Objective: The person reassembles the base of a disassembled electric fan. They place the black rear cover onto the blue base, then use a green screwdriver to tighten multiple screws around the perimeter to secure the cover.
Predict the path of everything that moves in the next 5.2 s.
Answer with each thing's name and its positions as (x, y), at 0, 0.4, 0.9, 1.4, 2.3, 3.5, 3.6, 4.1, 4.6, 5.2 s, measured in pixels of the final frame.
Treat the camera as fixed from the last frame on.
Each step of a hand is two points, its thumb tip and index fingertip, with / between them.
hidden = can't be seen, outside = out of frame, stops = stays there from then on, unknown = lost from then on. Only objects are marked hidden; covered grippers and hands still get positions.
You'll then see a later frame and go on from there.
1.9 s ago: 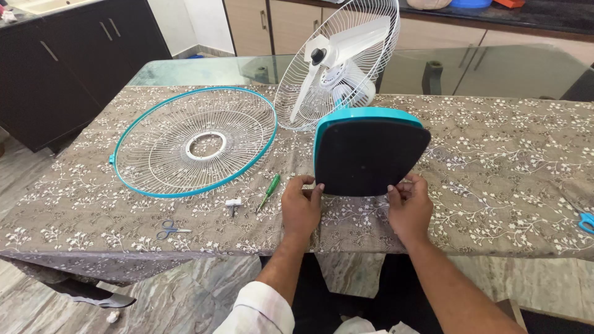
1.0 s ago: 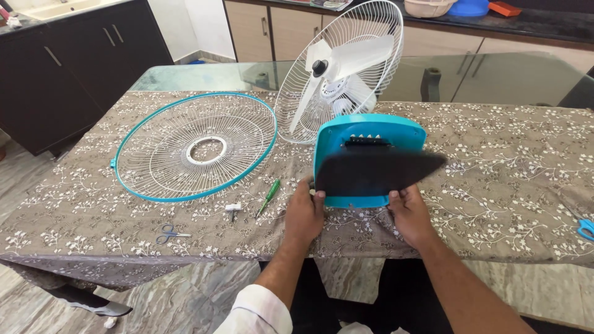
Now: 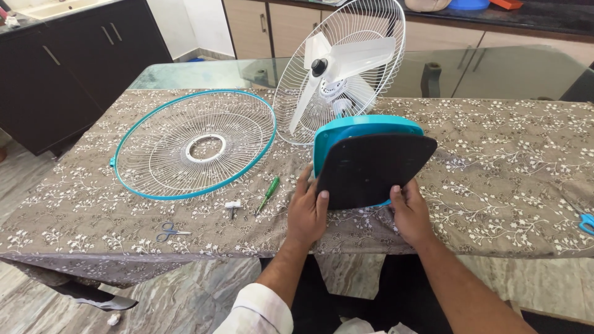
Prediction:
black base cover: (371, 171) (369, 170) (362, 166) (365, 167) (358, 169) (367, 167) (366, 167) (361, 168) stops
left hand: (325, 191)/(325, 169) (321, 188)/(302, 160) (319, 184)/(307, 162) (332, 186)/(305, 160) (331, 199)/(306, 165) (324, 186)/(303, 157) (323, 186)/(302, 158) (322, 187)/(312, 169) (325, 186)/(312, 168) (327, 184)/(312, 174)
right hand: (394, 185)/(393, 172) (393, 186)/(393, 169) (408, 183)/(391, 177) (401, 180)/(390, 193) (384, 193)/(399, 185) (391, 187)/(395, 173) (390, 187)/(395, 172) (388, 188)/(397, 172) (389, 188)/(394, 173) (387, 189)/(399, 180)

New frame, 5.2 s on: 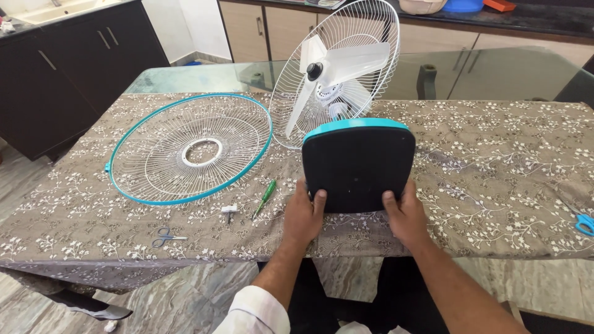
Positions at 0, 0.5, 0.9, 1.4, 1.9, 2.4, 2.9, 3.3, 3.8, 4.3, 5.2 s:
black base cover: (358, 170) (366, 185) (514, 147) (449, 181) (447, 193) stops
green screwdriver: (265, 199) (265, 199) (265, 199) (265, 199) (265, 199) (265, 197) (265, 196) (264, 189) (335, 193) (400, 196) (373, 208)
left hand: (325, 187)/(311, 176) (319, 196)/(308, 164) (325, 192)/(308, 170) (326, 187)/(311, 174) (326, 191)/(311, 173) (279, 179)/(277, 174) (265, 203)/(261, 199) (264, 193)/(258, 188) (370, 216)/(382, 204) (364, 194)/(357, 175) (358, 193)/(356, 177)
right hand: (386, 191)/(398, 182) (386, 208)/(385, 200) (510, 194)/(519, 181) (458, 224)/(446, 194) (412, 204)/(425, 187) (390, 206)/(395, 204) (387, 208)/(391, 210) (388, 208)/(390, 211) (386, 216)/(381, 215) (403, 207)/(395, 201) (380, 205)/(366, 210)

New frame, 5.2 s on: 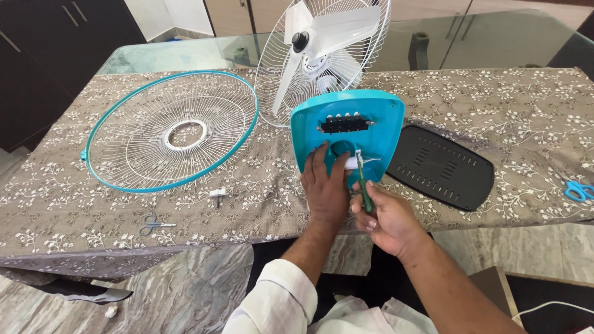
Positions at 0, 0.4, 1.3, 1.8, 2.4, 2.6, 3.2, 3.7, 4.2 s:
green screwdriver: (364, 186) (364, 185) (374, 171) (372, 173) (375, 172) stops
right hand: (371, 182)/(357, 188) (372, 183)/(357, 189) (374, 176)/(376, 183) (372, 176)/(376, 172) (372, 172)/(379, 171) (372, 175)/(377, 172) (373, 176)/(385, 174) (372, 178)/(388, 167) (372, 177)/(382, 175)

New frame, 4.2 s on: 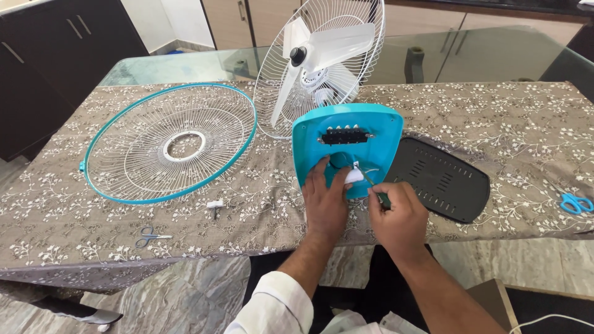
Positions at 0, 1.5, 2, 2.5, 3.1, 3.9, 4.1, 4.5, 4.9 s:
green screwdriver: (374, 186) (361, 166) (361, 162) (361, 167) (366, 164) (369, 164) stops
right hand: (369, 189)/(379, 187) (352, 166)/(362, 165) (355, 168)/(362, 164) (352, 167)/(362, 168) (354, 169)/(365, 166) (356, 168)/(360, 167) stops

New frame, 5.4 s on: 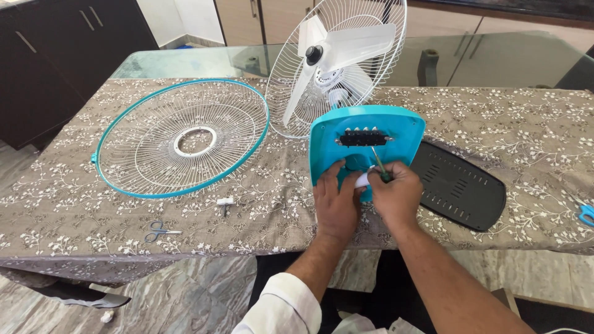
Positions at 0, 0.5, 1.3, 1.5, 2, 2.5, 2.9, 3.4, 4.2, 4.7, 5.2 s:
green screwdriver: (381, 168) (377, 169) (379, 168) (380, 169) (383, 169) (382, 168) (382, 169) (383, 175) (398, 187) (398, 188) (392, 192)
right hand: (372, 172)/(376, 173) (367, 171)/(372, 173) (367, 169)/(372, 172) (369, 169)/(374, 171) (368, 171)/(373, 171) (368, 169)/(373, 172) (370, 171)/(373, 171) (370, 173)/(375, 177) (390, 188)/(387, 190) (389, 190)/(386, 191) (381, 193)/(381, 193)

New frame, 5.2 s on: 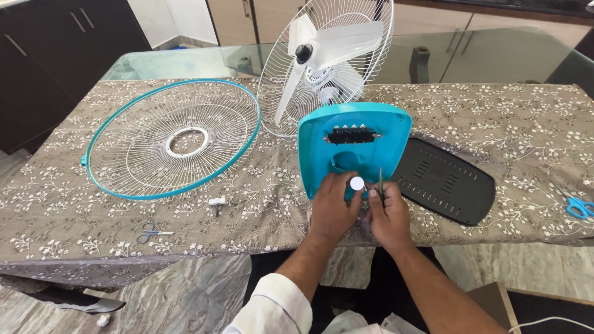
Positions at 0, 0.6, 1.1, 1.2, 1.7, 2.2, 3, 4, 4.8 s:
green screwdriver: (381, 189) (376, 190) (383, 188) (384, 186) (387, 187) (388, 189) (378, 179) (378, 173) (376, 166)
white cylindrical capacitor: (356, 184) (362, 180) (367, 177) (357, 183) (363, 176) (366, 168) (359, 174) (359, 173) (356, 167)
left hand: (360, 190)/(354, 175) (359, 189)/(363, 177) (357, 192)/(355, 172) (358, 193)/(356, 173) (360, 185)/(351, 170) (363, 177)/(352, 162) (359, 180)/(351, 163) (359, 180)/(353, 169) (358, 174)/(350, 163)
right hand: (371, 191)/(371, 191) (367, 193)/(362, 193) (376, 188)/(370, 189) (377, 187)/(372, 189) (369, 191)/(368, 193) (368, 193)/(367, 196) (364, 178)/(369, 173) (364, 174)/(372, 168) (362, 166)/(367, 164)

